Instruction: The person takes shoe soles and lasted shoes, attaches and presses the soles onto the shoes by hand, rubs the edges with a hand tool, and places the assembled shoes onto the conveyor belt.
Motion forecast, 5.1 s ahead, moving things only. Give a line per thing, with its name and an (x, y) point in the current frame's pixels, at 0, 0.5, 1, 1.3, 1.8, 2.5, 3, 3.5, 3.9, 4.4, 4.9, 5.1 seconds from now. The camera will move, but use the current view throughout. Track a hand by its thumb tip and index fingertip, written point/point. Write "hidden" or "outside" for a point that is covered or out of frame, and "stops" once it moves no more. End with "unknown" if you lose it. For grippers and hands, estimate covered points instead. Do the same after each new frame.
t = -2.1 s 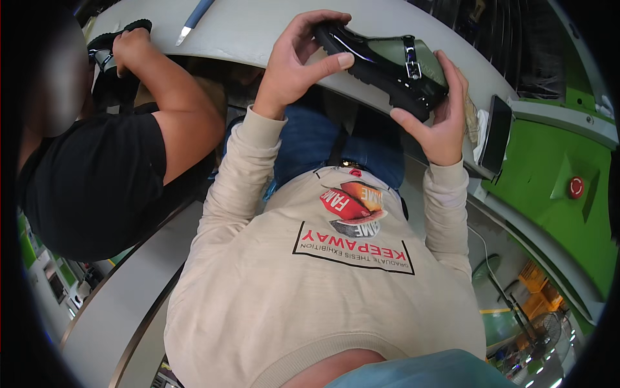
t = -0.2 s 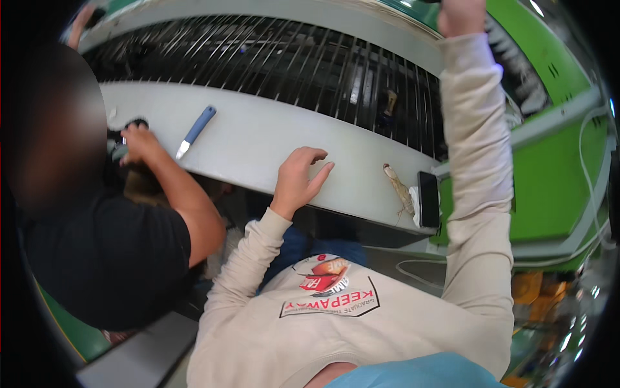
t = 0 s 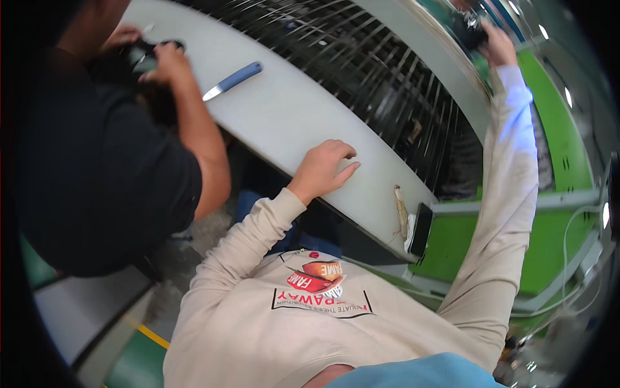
black rubber sole: hidden hidden hidden hidden hidden (500, 118) (453, 118) (390, 153) (366, 174) (391, 170) (357, 157) (356, 160)
left hand: (354, 162)/(349, 155) (354, 158)/(351, 152) (345, 164)/(343, 159) (348, 166)/(347, 161) (346, 165)/(346, 159) (347, 166)/(347, 162) (355, 122)/(356, 110) (385, 150)/(390, 138) (369, 159)/(367, 155) (406, 142)/(406, 129) (371, 121)/(366, 117) (370, 123)/(362, 119)
right hand: (481, 20)/(481, 24) (506, 96)/(513, 98) (511, 126)/(518, 128) (515, 140)/(520, 149) (520, 141)/(526, 147) (524, 123)/(526, 131) (497, 122)/(507, 118) (397, 160)/(410, 150) (381, 171)/(380, 163) (417, 158)/(419, 149) (409, 136)/(421, 136) (430, 161)/(448, 151)

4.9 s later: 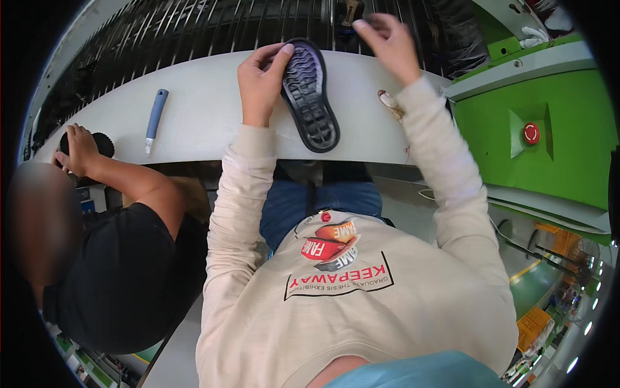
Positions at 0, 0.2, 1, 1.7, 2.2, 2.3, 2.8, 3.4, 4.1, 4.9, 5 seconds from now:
black rubber sole: (309, 95) (316, 96) (314, 96) (311, 90) (322, 90) (324, 92) (318, 77) (317, 74) stops
black patent shoe on green last: hidden (427, 31) (398, 42) (382, 80) (391, 84) (388, 91) (345, 129) (340, 132) (337, 127) stops
left hand: (292, 48)/(288, 46) (299, 48)/(293, 48) (297, 52)/(290, 50) (300, 47)/(293, 36) (326, 57)/(317, 20) (327, 62)/(317, 26) (364, 111)/(338, 50) (363, 101)/(330, 46) unknown
right hand: (362, 29)/(381, 21) (419, 41)/(433, 21) (422, 48)/(389, 35) (364, 115)/(386, 85) (378, 113)/(394, 87) (368, 133)/(398, 96) (334, 180)/(363, 128) (334, 181)/(359, 128) (332, 178)/(357, 124) stops

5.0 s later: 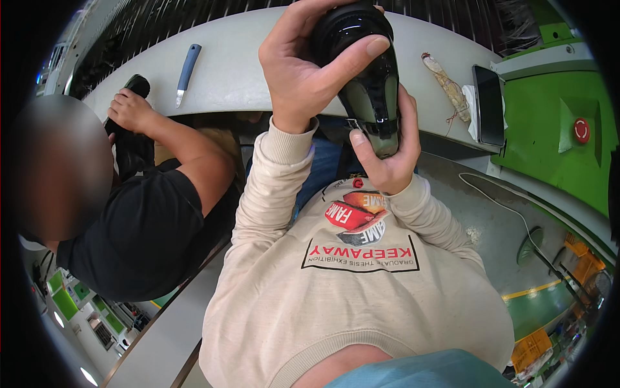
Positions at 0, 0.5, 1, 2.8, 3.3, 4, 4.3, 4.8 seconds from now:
black rubber sole: (337, 18) (340, 19) (336, 22) (358, 77) (331, 65) (354, 126) (352, 111) (374, 127)
black patent shoe on green last: (366, 81) (367, 82) (369, 85) (400, 62) (328, 118) (321, 147) (330, 147) (343, 144)
left hand: (385, 40)/outside (388, 41)/outside (397, 44)/outside (349, 58)/(346, 49) (275, 74)/(277, 51) (245, 98)/(282, 80) (250, 91)/(299, 90) (278, 74)/(319, 78)
right hand: (360, 135)/(392, 79) (360, 136)/(392, 80) (363, 138)/(397, 80) (410, 101)/(407, 69) (342, 156)/(355, 99) (324, 110)/(321, 83) (350, 103)/(345, 85) (361, 88)/(367, 92)

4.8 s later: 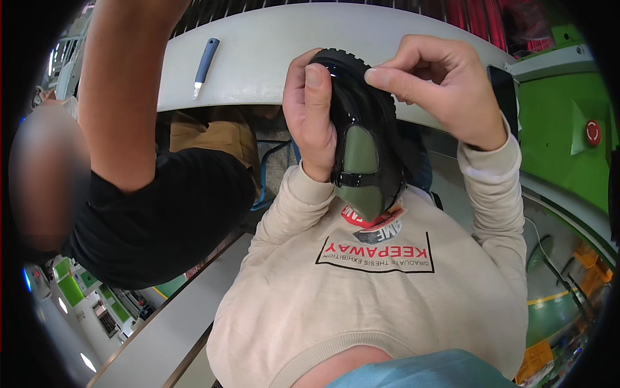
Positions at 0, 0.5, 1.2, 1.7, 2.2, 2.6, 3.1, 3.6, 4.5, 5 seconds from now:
black rubber sole: (389, 121) (403, 130) (390, 44) (378, 60) (384, 117) (392, 121) (439, 109) (445, 43) (421, 51) (438, 62)
black patent shoe on green last: (358, 138) (358, 132) (390, 111) (401, 124) (420, 98) (423, 93) (446, 75) (397, 56) (385, 63) (410, 75)
left hand: (295, 66)/(336, 73) (304, 48)/(369, 65) (357, 48)/(335, 24) (403, 79)/(393, 51) (309, 25)/(381, 10) (335, 29)/(381, 29) (413, 78)/(384, 26) (409, 80)/(387, 25) (403, 93)/(372, 43) (420, 109)/(389, 47)
right hand: (377, 82)/(383, 86) (387, 80)/(389, 83) (393, 151)/(419, 113) (395, 176)/(436, 124) (460, 136)/(462, 104) (467, 126)/(463, 97) (454, 76)/(459, 50) (508, 19)/outside (429, 14)/(370, 10) (442, 28)/(381, 21)

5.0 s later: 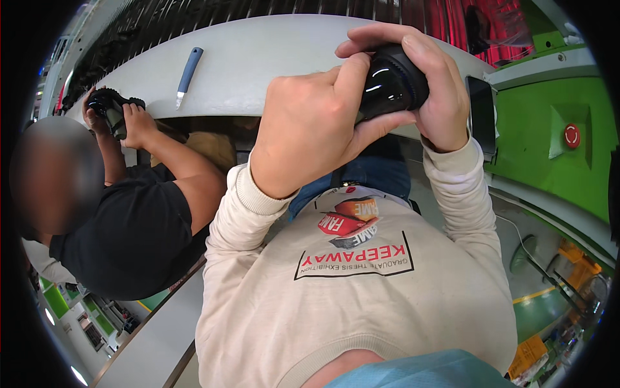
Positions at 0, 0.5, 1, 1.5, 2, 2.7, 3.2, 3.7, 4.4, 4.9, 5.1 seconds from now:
black rubber sole: (415, 74) (417, 101) (415, 142) (427, 137) (416, 133) (417, 63) (400, 86) (339, 91) (344, 94) (347, 98) (354, 96)
black patent shoe on green last: (386, 87) (391, 113) (386, 160) (400, 147) (386, 143) (394, 69) (363, 90) (332, 67) (338, 73) (341, 75) (347, 74)
left hand: (396, 121)/(366, 59) (404, 144)/(375, 82) (404, 172)/(381, 132) (407, 157)/(384, 138) (377, 140)/(365, 132) (377, 26)/(383, 28) (329, 46)/(348, 54) (289, 56)/(296, 40) (344, 99)/(312, 41) (339, 103)/(311, 45) (346, 96)/(325, 36)
right hand: (419, 40)/(360, 33) (429, 72)/(369, 61) (497, 108)/(412, 118) (504, 116)/(440, 139) (408, 58)/(350, 56) (483, 54)/outside (444, 91)/(395, 23) (366, 91)/(366, 48) (357, 99)/(364, 72) (357, 106)/(380, 52) (352, 103)/(380, 49)

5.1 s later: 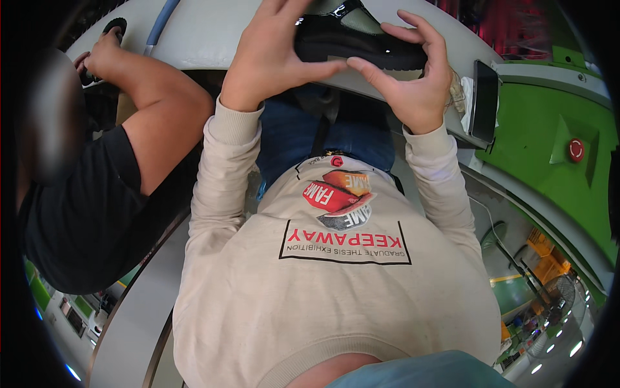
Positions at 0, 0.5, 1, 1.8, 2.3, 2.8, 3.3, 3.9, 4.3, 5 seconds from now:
black rubber sole: (360, 56) (358, 21) (342, 54) (343, 57) (346, 57) (350, 55) hidden hidden hidden hidden
black patent shoe on green last: (356, 31) (401, 69) (348, 31) (348, 35) (354, 36) (361, 34) hidden hidden hidden hidden
left hand: (351, 55)/outside (379, 47)/outside (346, 64)/outside (354, 57)/(308, 0) (349, 58)/(306, 8) (344, 52)/outside (303, 28)/(298, 14) (322, 29)/(314, 19) (325, 31)/(318, 23) (313, 7)/(313, 1)
right hand: (355, 64)/(400, 12) (365, 109)/(418, 9) (371, 69)/(426, 18) (355, 82)/(405, 10) (363, 75)/(408, 10) (364, 75)/(408, 11) unknown

